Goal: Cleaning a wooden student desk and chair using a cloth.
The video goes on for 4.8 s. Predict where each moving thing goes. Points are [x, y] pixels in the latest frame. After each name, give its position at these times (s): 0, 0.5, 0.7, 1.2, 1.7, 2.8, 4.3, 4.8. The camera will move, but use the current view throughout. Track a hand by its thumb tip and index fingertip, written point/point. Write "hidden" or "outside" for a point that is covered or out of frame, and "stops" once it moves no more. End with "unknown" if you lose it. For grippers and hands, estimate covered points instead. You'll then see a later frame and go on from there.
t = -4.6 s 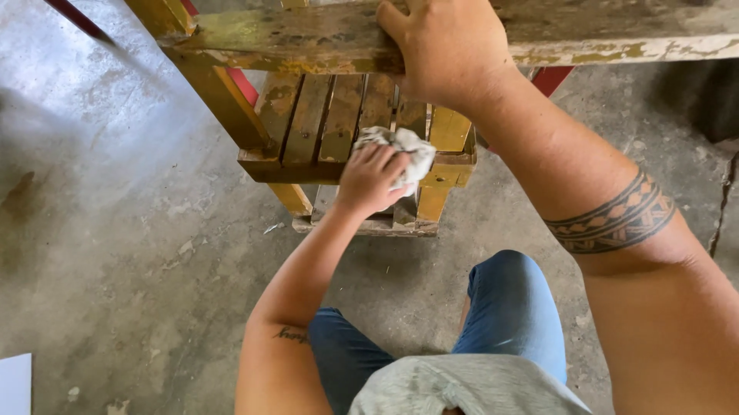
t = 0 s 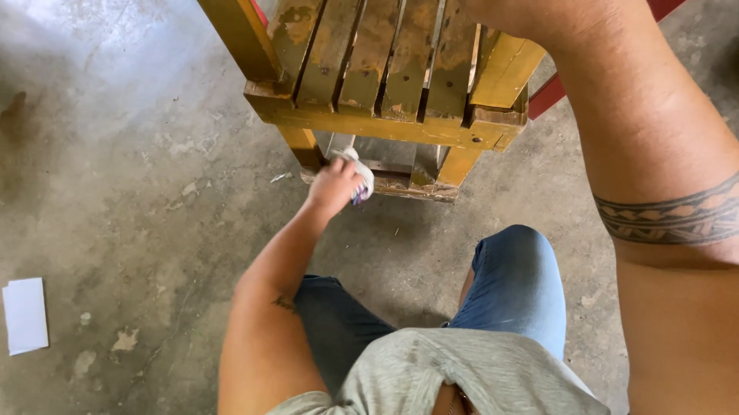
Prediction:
crumpled whitish cloth with purple trim: [356, 178] [422, 176] [424, 178] [429, 184] [376, 174] [400, 187] [555, 180] [508, 186]
worn yellow-brown wooden desk chair: hidden [384, 25] [388, 31] [393, 43] [400, 39] [392, 62] [459, 32] [492, 61]
left hand: [347, 185]/[354, 175] [432, 194]/[423, 170] [424, 174]/[426, 164] [421, 195]/[423, 180] [374, 163]/[369, 138] [392, 194]/[399, 173] [375, 232]/[387, 222] [471, 211]/[501, 160]

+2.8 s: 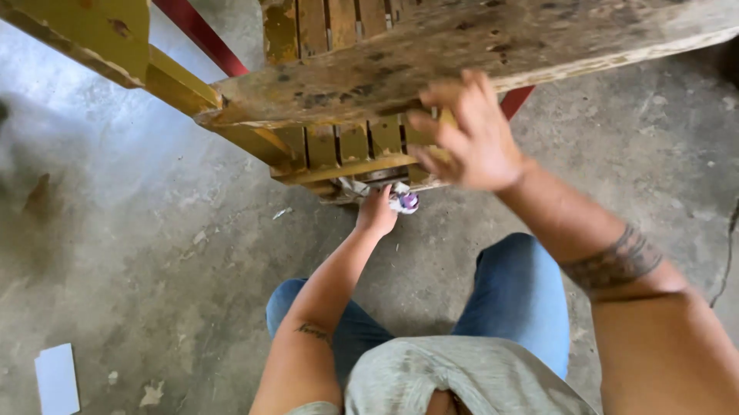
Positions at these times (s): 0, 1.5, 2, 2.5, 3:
crumpled whitish cloth with purple trim: [395, 198] [542, 155] [499, 171] [459, 198] [360, 229]
worn yellow-brown wooden desk chair: [352, 98] [407, 53] [444, 73] [437, 88] [401, 85]
left hand: [389, 207]/[390, 185] [376, 258]/[384, 248] [461, 218]/[477, 164] [346, 182]/[382, 36] [318, 78]/[289, 1]
right hand: [413, 149]/[415, 117] [558, 145]/[554, 139] [512, 160]/[506, 154] [466, 189]/[458, 181] [349, 252]/[333, 221]

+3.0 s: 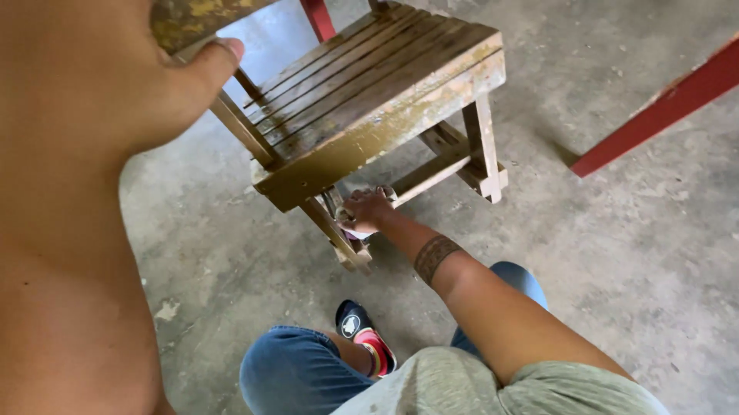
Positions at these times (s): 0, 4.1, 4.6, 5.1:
crumpled whitish cloth with purple trim: [360, 214] [331, 220] [387, 251] [485, 189]
worn yellow-brown wooden desk chair: [364, 86] hidden hidden [380, 112]
right hand: [342, 230]/[339, 199] [310, 230]/[323, 196] [405, 265]/[381, 242] [464, 195]/[463, 176]

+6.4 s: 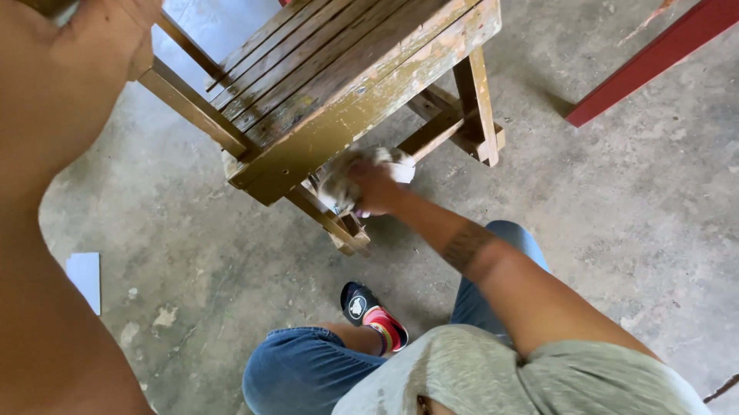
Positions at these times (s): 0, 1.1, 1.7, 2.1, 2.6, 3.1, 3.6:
crumpled whitish cloth with purple trim: [360, 178] hidden hidden [434, 226] [679, 271] outside hidden
worn yellow-brown wooden desk chair: [341, 63] [338, 63] [347, 65] [326, 70] [308, 272] [645, 281] hidden
left hand: outside/[147, 38] [163, 69]/outside [152, 58]/outside [155, 188]/[203, 68] outside outside unknown
right hand: [352, 206]/[350, 172] [354, 138]/[351, 117] [397, 159]/[391, 146] [435, 202]/[427, 191] [688, 259]/[642, 243] outside outside

